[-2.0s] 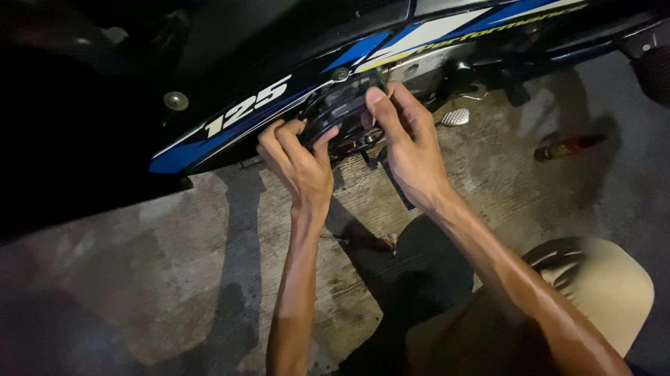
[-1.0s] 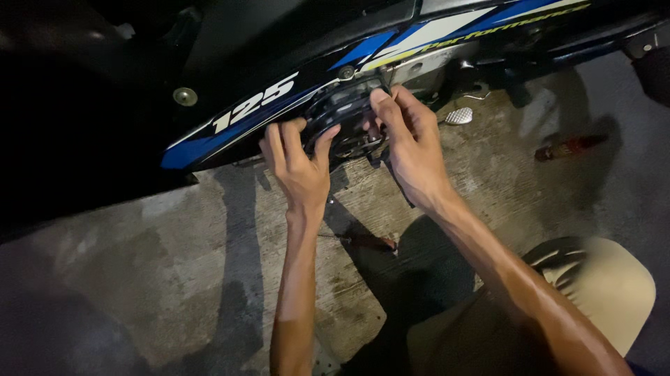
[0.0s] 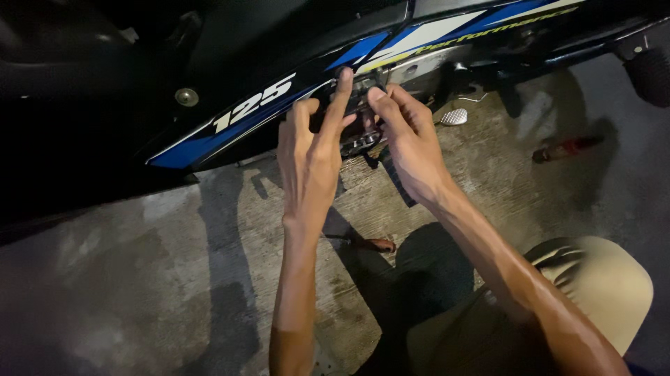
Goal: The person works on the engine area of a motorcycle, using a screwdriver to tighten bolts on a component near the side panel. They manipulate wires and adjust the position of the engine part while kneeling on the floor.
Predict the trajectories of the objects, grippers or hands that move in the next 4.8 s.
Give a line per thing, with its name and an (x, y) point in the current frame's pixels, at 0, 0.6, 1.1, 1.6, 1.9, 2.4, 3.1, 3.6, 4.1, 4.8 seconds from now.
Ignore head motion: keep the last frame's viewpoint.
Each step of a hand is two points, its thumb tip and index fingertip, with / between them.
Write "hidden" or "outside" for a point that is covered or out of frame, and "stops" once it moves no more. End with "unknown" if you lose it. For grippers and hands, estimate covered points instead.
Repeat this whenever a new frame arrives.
black metal wire engine guard: (356, 113) (376, 129) (247, 230) hidden (181, 299) (298, 260) (329, 255) (330, 267) (340, 254) (295, 317)
orange-handled screwdriver: (367, 243) (367, 243) (367, 243) (367, 243) (367, 243) (367, 243) (367, 243) (370, 239) (372, 235) (354, 325)
left hand: (344, 121)/(349, 82) (339, 81)/(327, 77) (326, 85)/(340, 56) (330, 82)/(331, 69) (348, 92)/(364, 57) (327, 84)/(323, 79) (329, 96)/(346, 68) (388, 218)/(372, 211) (332, 265)/(337, 236) (339, 246)/(357, 229)
right hand: (378, 94)/(376, 120) (385, 101)/(378, 135) (381, 130)/(383, 157) (395, 138)/(396, 162) (396, 145)/(390, 158) (346, 216)/(340, 224) (365, 234)/(373, 249) (383, 251)/(377, 240) (390, 243)/(394, 234) (393, 294)/(392, 280)

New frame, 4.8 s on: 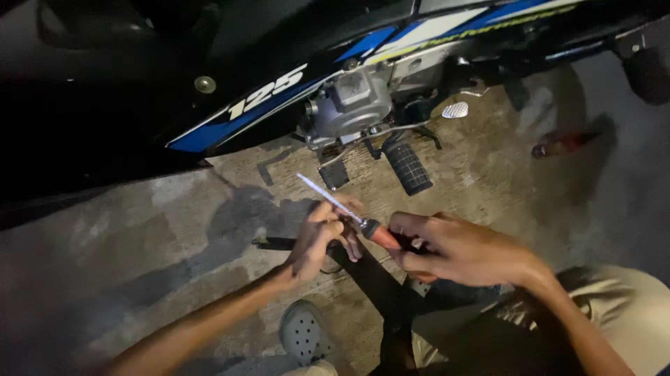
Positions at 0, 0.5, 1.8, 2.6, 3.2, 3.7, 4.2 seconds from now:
orange-handled screwdriver: (377, 233) (379, 215) (386, 185) (382, 184) (375, 178) (391, 178) (380, 164)
left hand: (344, 219)/(360, 204) (365, 112)/(375, 97) (369, 127)/(382, 118) (356, 117)/(381, 110) (358, 117)/(377, 116) (354, 118)/(385, 119) (354, 118)/(379, 113)
right hand: (395, 262)/(394, 251) (412, 229)/(389, 225) (391, 195)/(373, 192) (397, 198)/(365, 195) (396, 193)/(370, 182) (392, 190)/(361, 187) (394, 191)/(363, 187)

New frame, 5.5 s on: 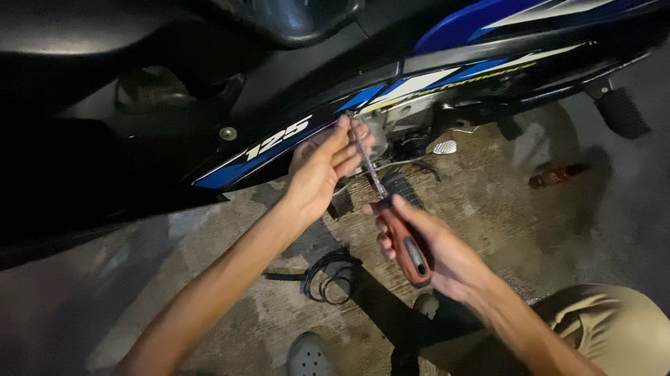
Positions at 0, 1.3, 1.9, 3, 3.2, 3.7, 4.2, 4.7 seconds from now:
small silver panel screw: (349, 114) (353, 118) (363, 114) (350, 114) stops
left hand: (342, 125)/(361, 128) (347, 129)/(360, 126) (367, 148)/(388, 153) (341, 124)/(362, 128) (340, 123)/(357, 121) (336, 123)/(360, 127) (340, 122)/(362, 124) (340, 120)/(360, 124)
right hand: (396, 202)/(374, 218) (406, 209)/(360, 229) (399, 235)/(369, 222) (382, 232)/(377, 224) (382, 236)/(383, 225) (391, 210)/(373, 225) (387, 209)/(370, 209) (387, 205)/(365, 213)

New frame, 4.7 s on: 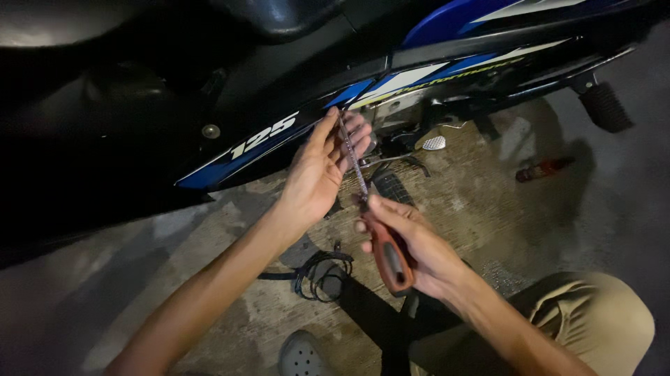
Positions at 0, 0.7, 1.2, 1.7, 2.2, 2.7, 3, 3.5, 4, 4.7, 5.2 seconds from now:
orange-handled screwdriver: (371, 213) (375, 213) (374, 213) (376, 215) (376, 212) (380, 210) (380, 208) (383, 211) (385, 208) (382, 212) (380, 207)
left hand: (331, 113)/(351, 117) (326, 117)/(347, 119) (344, 135)/(352, 133) (356, 152)/(366, 148) (365, 154)/(378, 148) (351, 145)/(372, 134) (335, 109)/(353, 110) (333, 110)/(352, 120) (341, 119)/(357, 117) stops
right hand: (379, 198)/(358, 206) (388, 188)/(370, 214) (388, 202)/(348, 222) (374, 206)/(367, 224) (385, 197)/(362, 211) (394, 190)/(365, 206) (389, 190)/(361, 198) (392, 192)/(363, 202) (395, 191)/(370, 202) (390, 193)/(373, 207) (390, 202)/(371, 191)

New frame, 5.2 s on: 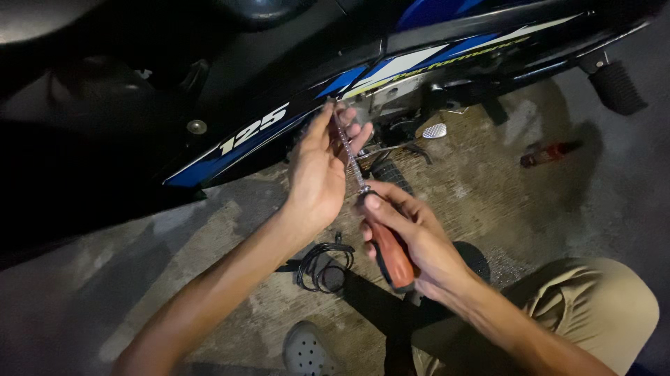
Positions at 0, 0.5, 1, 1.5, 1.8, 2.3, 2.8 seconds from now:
left hand: (326, 110)/(342, 111) (321, 110)/(338, 112) (326, 108)/(346, 106) (328, 113)/(344, 120) (332, 122)/(355, 114) stops
right hand: (378, 200)/(360, 189) (385, 187)/(368, 197) (382, 197)/(350, 217) (393, 197)/(360, 216) (379, 203)/(382, 203) (376, 203)/(378, 204) (382, 212)/(337, 225)

